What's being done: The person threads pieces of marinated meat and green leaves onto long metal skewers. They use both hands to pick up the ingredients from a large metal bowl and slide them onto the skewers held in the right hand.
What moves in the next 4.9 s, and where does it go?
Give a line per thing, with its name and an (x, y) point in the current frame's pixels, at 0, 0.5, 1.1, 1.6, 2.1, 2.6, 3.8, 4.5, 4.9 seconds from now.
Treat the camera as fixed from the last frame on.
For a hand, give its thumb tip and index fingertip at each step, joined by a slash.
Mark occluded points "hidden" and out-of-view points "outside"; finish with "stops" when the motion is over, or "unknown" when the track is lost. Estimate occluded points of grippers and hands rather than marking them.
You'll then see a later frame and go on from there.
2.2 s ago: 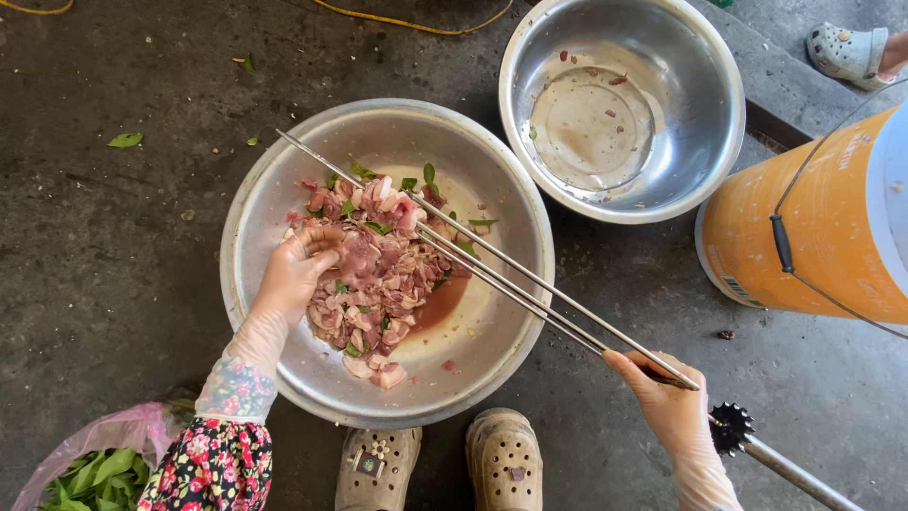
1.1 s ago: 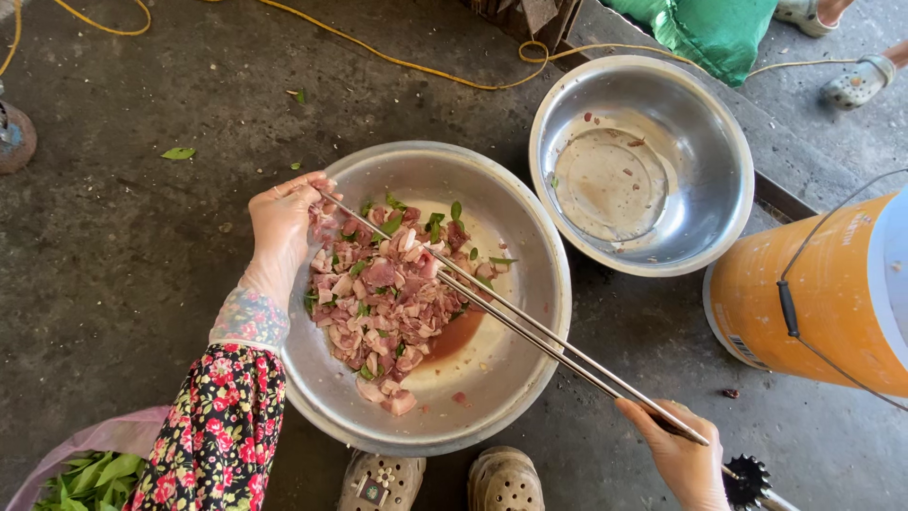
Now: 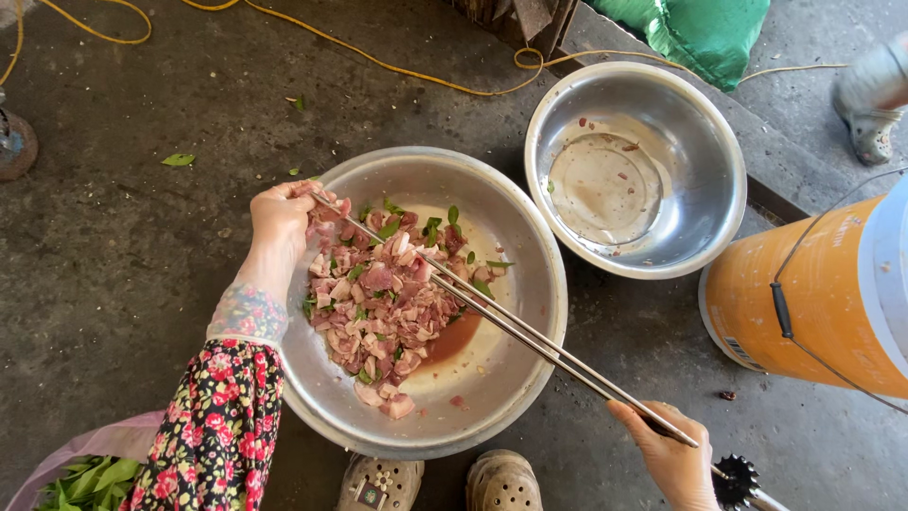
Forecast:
left hand: (312, 189)/(321, 188) (321, 198)/(329, 196) (339, 218)/(347, 214) (312, 199)/(314, 182) (309, 197)/(313, 190) (303, 195)/(308, 188) (304, 192)/(318, 197) (306, 184)/(327, 184) (300, 182)/(315, 198)

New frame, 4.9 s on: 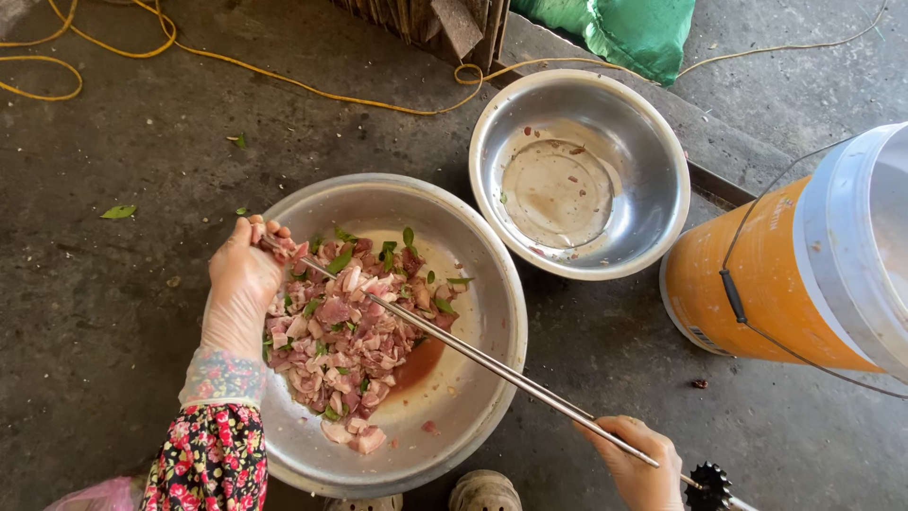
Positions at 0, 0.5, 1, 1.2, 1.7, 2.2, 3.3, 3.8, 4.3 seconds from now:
long pronged metal skewer with gear handle: (521, 382) (527, 376) (417, 307) (445, 323) (490, 304) (503, 311) (500, 332) (505, 350) (514, 378)
slice of marinated meat: (294, 254) (375, 269) (482, 356) (489, 346) (536, 358) (549, 357) (537, 376) (550, 386) (563, 413)
left hand: (242, 220)/(258, 235) (343, 240)/(364, 259) (434, 300)/(456, 336) (359, 314)/(353, 306) (416, 343)/(411, 311) (355, 288)/(342, 253) (293, 348)/(295, 345) (405, 369)/(409, 373) (279, 290)/(286, 281)
right hand: (587, 427)/(595, 431) (575, 417)/(584, 416) (504, 354)/(500, 339) (524, 348)/(510, 351) (570, 371)/(558, 368) (578, 371)/(570, 366) (564, 382)/(559, 379) (582, 387)/(571, 387) (596, 417)/(596, 414)

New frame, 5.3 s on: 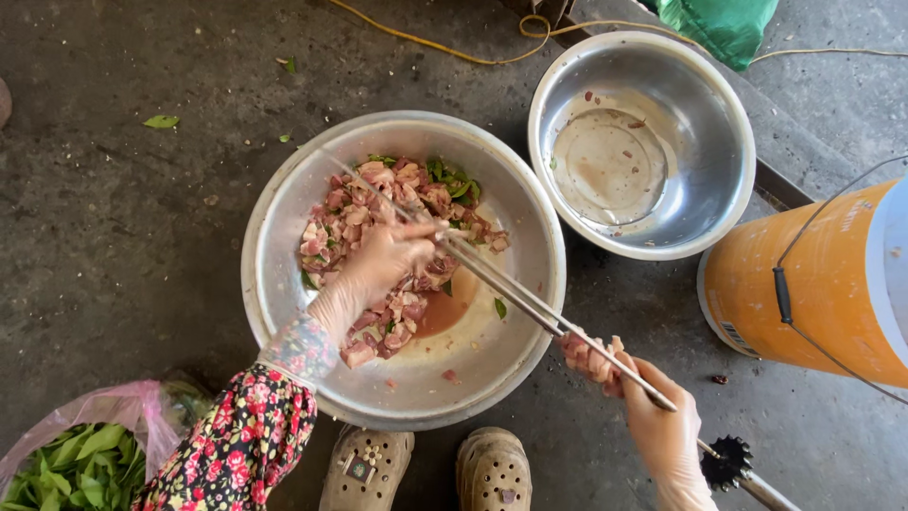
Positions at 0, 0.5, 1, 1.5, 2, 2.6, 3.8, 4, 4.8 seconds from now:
long pronged metal skewer with gear handle: (550, 319) (550, 325) (552, 332) (553, 333) (554, 333) (549, 331) (550, 332) (549, 333) (545, 339)
slice of marinated meat: (590, 359) (594, 372) (595, 373) (599, 375) (600, 375) (598, 373) (587, 368) stops
pink chunk of marinated meat: hidden hidden (344, 233) (326, 213) (325, 235) (292, 177) (358, 205) (356, 190) (329, 180)
left hand: (410, 240)/(421, 225) (364, 261)/(363, 254) (339, 218)/(350, 217) (331, 207)/(329, 195) (334, 223)/(341, 216) (280, 162)/(284, 156) (344, 182)/(357, 179) (340, 191)/(334, 166) (298, 157)/(306, 159)

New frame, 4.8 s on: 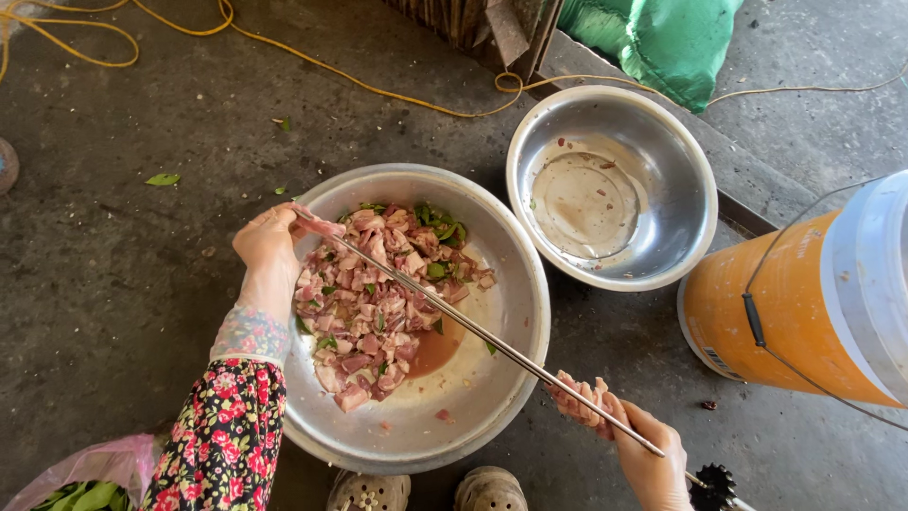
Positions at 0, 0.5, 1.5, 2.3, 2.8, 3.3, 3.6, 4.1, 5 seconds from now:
long pronged metal skewer with gear handle: (536, 370) (536, 369) (533, 361) (537, 377) (531, 372) (534, 369) (534, 371) (531, 379) (522, 357)
pink chunk of marinated meat: (324, 227) (334, 243) hidden hidden hidden hidden hidden hidden hidden
left hand: (294, 208)/(301, 209) (332, 231)/(344, 225) (331, 287)/(339, 278) (292, 235)/(295, 221) (306, 242)/(312, 241) (282, 214)/(286, 203) (287, 220)/(288, 206) (275, 218)/(288, 219) (365, 342)/(366, 338)
right hand: (612, 406)/(608, 404) (615, 408)/(612, 404) (611, 406)/(605, 402) (610, 407)/(610, 401) (606, 403)/(604, 398) (612, 406)/(611, 403) (613, 405)/(611, 405) (592, 434)/(606, 414) (575, 425)/(584, 414)

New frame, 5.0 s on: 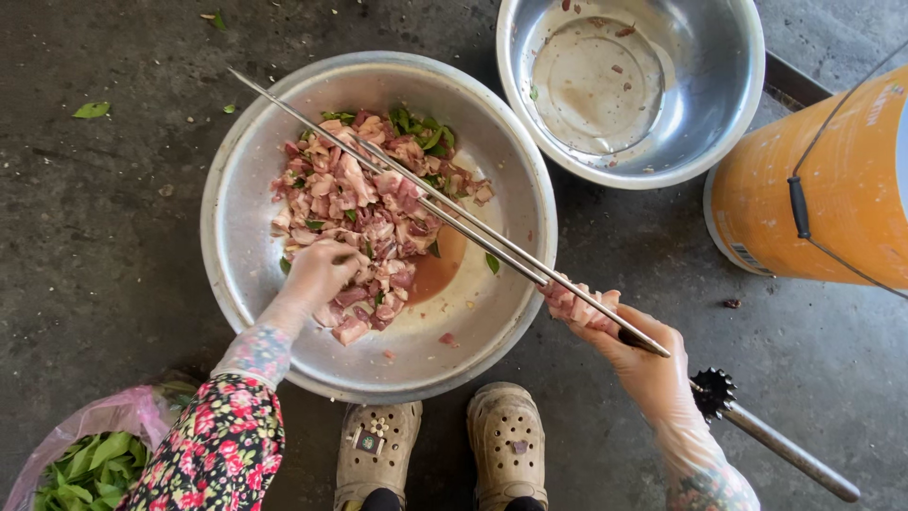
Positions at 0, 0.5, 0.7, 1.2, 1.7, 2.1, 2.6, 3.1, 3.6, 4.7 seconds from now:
long pronged metal skewer with gear handle: (525, 265) (536, 287) (534, 285) (534, 288) (532, 274) (531, 277) (530, 279) (533, 280) (536, 283) (537, 288)
pale fatty piece of meat: (355, 265) (259, 155) (245, 136) (313, 176) hidden hidden hidden hidden hidden hidden
left hand: (356, 262)/(357, 257) (250, 145)/(257, 142) (234, 124)/(245, 122) (307, 160)/(316, 152) (379, 300)/(385, 292) (392, 302)/(389, 297) (332, 240)/(335, 228) (237, 135)/(226, 116) (231, 121)/(214, 92) (236, 121)/(255, 127)
right hand: (584, 331)/(593, 320) (601, 341)/(619, 321) (600, 340)/(618, 318) (593, 335)/(614, 324) (592, 329)/(607, 319) (590, 331)/(606, 314) (593, 333)/(607, 321) (595, 330)/(609, 317) (592, 330)/(610, 311) (597, 333)/(612, 329)

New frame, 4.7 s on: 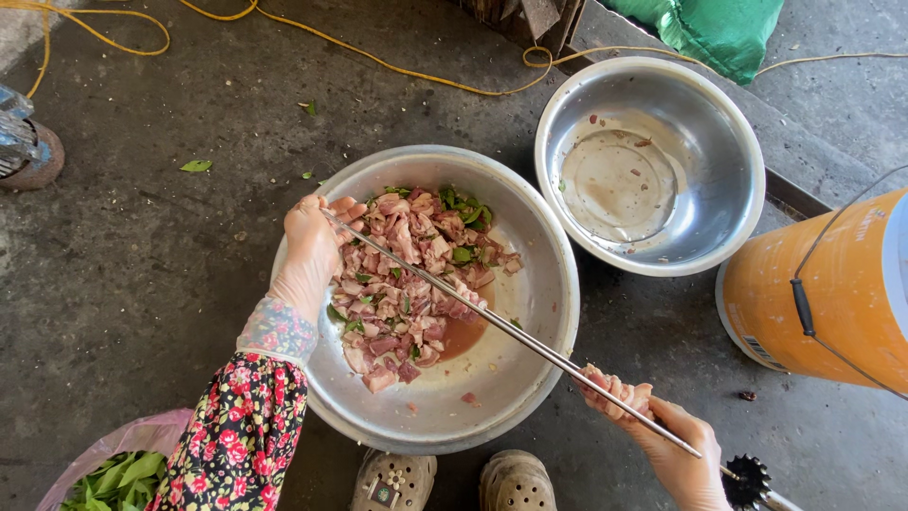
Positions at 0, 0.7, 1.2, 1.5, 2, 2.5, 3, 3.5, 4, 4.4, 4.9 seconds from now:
long pronged metal skewer with gear handle: (562, 363) (561, 354) (561, 357) (562, 358) (566, 374) (564, 369) (565, 369) (564, 370) (564, 341) (565, 339) (568, 367)
green leaf: hidden (320, 184) (302, 179) (319, 179) (312, 204) (303, 192) hidden hidden hidden hidden hidden
small piece of marinated meat: hidden hidden hidden hidden hidden hidden hidden hidden hidden (419, 348) (318, 225)
left hand: (311, 196)/(325, 202) (308, 202)/(316, 190) (306, 195)/(307, 188) (315, 195)/(318, 183) (304, 198)/(320, 196) (334, 211)/(353, 215) (307, 195)/(319, 195) (330, 200)/(345, 200) (430, 331)/(427, 334) (427, 347)/(418, 346) (318, 218)/(321, 214)
right hand: (621, 415)/(636, 412) (627, 415)/(637, 402) (625, 417)/(639, 401) (626, 419)/(639, 406) (627, 423)/(638, 419) (622, 425)/(636, 416) (631, 424)/(645, 410) (625, 423)/(637, 415) (623, 407)/(633, 398) (626, 413)/(638, 398) (638, 427)/(656, 410)

